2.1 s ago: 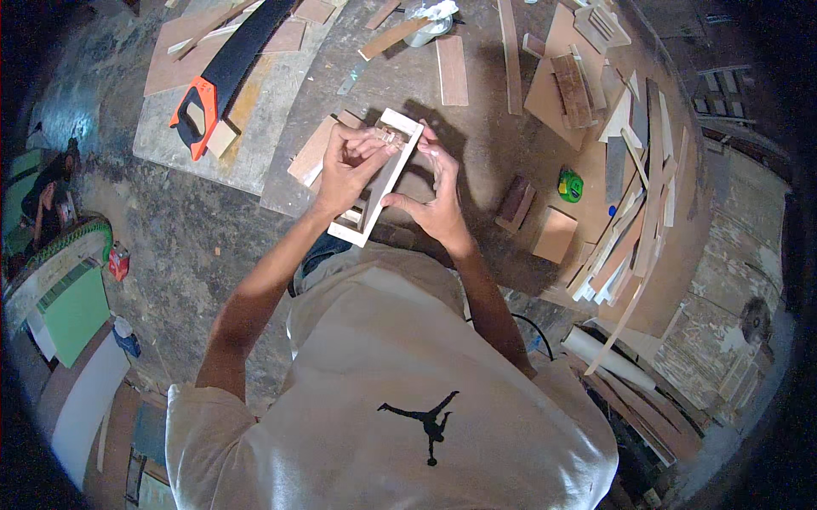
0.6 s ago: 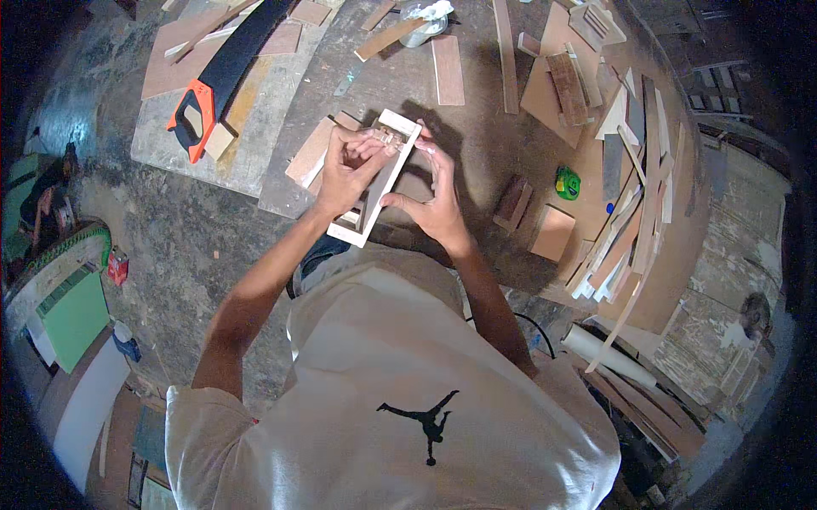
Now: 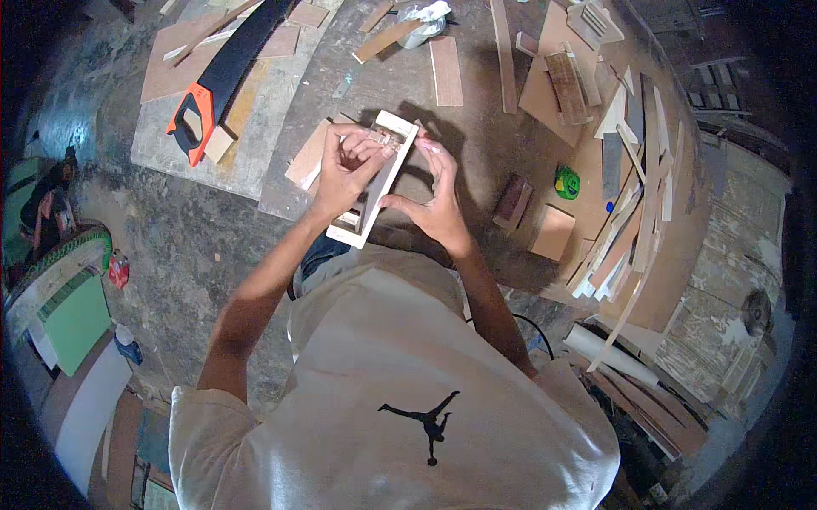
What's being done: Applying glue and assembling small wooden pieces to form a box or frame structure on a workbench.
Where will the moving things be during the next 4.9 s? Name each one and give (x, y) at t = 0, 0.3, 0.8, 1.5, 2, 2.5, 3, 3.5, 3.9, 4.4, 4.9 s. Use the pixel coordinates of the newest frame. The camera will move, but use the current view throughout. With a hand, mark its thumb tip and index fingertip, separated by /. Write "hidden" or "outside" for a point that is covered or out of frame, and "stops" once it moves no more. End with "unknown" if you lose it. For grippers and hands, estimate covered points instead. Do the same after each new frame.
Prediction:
small ladder-like wooden piece: (386, 139) (383, 139) (380, 139) (379, 138) (381, 140) (387, 140) (402, 146) (427, 154) (441, 156) (459, 164) (459, 162)
plywood base with four corner posts: (377, 180) (375, 180) (372, 179) (369, 177) (372, 178) (377, 181) (385, 185) (399, 189) (408, 188) (417, 189) (418, 185)
left hand: (384, 157)/(363, 134) (383, 154)/(361, 124) (381, 155)/(364, 124) (326, 143)/(324, 131) (327, 150)/(333, 146) (334, 211)/(347, 192) (343, 232)/(358, 198) (349, 174)/(356, 170) (366, 169)/(366, 165) (380, 181)/(377, 168) (379, 179)/(373, 164)

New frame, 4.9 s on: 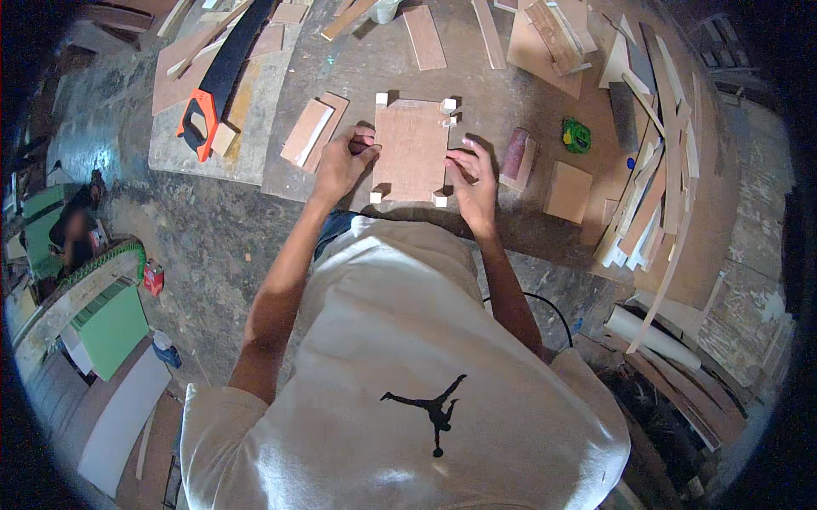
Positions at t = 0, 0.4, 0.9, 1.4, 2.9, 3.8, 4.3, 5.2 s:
plywood panel with white edge strip: (306, 133) (306, 133) (306, 133) (306, 133) (306, 133) (306, 133) (313, 128) (243, 152)
left hand: (377, 152)/(370, 139) (367, 143)/(365, 137) (263, 108)/(342, 78) (195, 137)/(271, 70) (159, 232)/(188, 123) (288, 133)/(281, 125) (310, 138)/(299, 130) (252, 173)/(255, 137)
right hand: (448, 163)/(465, 141) (461, 164)/(471, 147) (342, 224)/(324, 183) (350, 219)/(312, 182) (256, 256)/(254, 205) (330, 253)/(319, 255) (416, 169)/(405, 152) (486, 222)/(455, 189)

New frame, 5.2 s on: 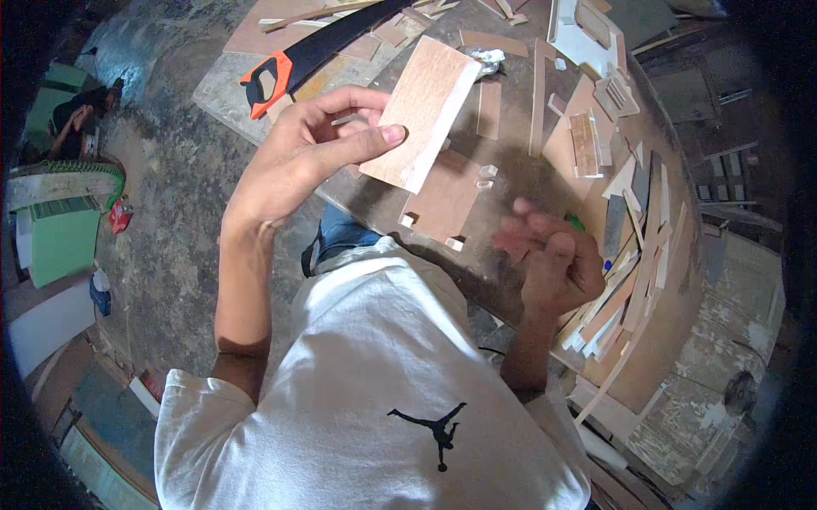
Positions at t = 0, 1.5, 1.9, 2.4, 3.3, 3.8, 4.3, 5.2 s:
plywood panel with white edge strip: (420, 115) (404, 84) (498, 177) (499, 207) outside (371, 112) (489, 135) (505, 141)
left hand: (400, 135)/(395, 113) (373, 81)/(384, 75) (453, 163)/(456, 156) (445, 194)/(447, 183) outside (296, 110)/(302, 109) (463, 124)/(467, 113) (456, 139)/(470, 142)
right hand: (555, 239)/(542, 213) (572, 196)/(567, 183) (567, 256)/(565, 239) (535, 268)/(534, 255) (507, 225)/(497, 217) (523, 224)/(503, 242) (527, 216)/(511, 202) (520, 215)/(520, 211)

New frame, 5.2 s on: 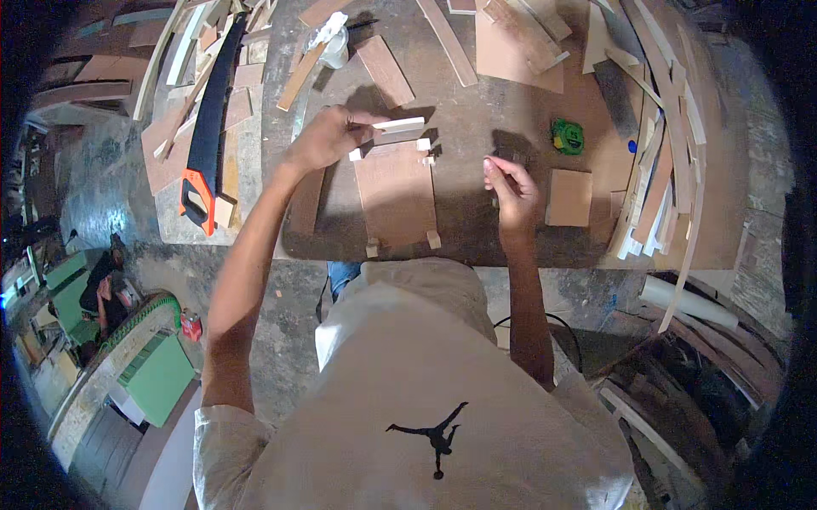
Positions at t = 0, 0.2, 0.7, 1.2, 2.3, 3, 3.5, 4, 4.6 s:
plywood panel with white edge strip: (394, 129) (395, 137) (369, 93) (348, 176) (477, 223) (491, 166) (471, 168) (467, 168) (479, 173)
narrow plain plywood panel: (306, 200) (306, 200) (306, 200) (306, 200) (306, 200) (306, 200) (305, 192) (345, 197) (363, 202)
left hand: (369, 135)/(386, 123) (368, 141)/(386, 128) (352, 111)/(348, 96) (331, 194)/(337, 178) (458, 264)/(461, 258) (404, 194)/(363, 175) (324, 198)/(294, 186) (339, 222)/(326, 191) (362, 225)/(358, 189)
right hand: (487, 168)/(487, 160) (485, 160)/(484, 155) (502, 145)/(498, 167) (503, 146)/(478, 155) (488, 230)/(474, 242) (502, 182)/(495, 184) (481, 177)/(476, 183) (480, 178)/(470, 179) (485, 179)/(479, 184)

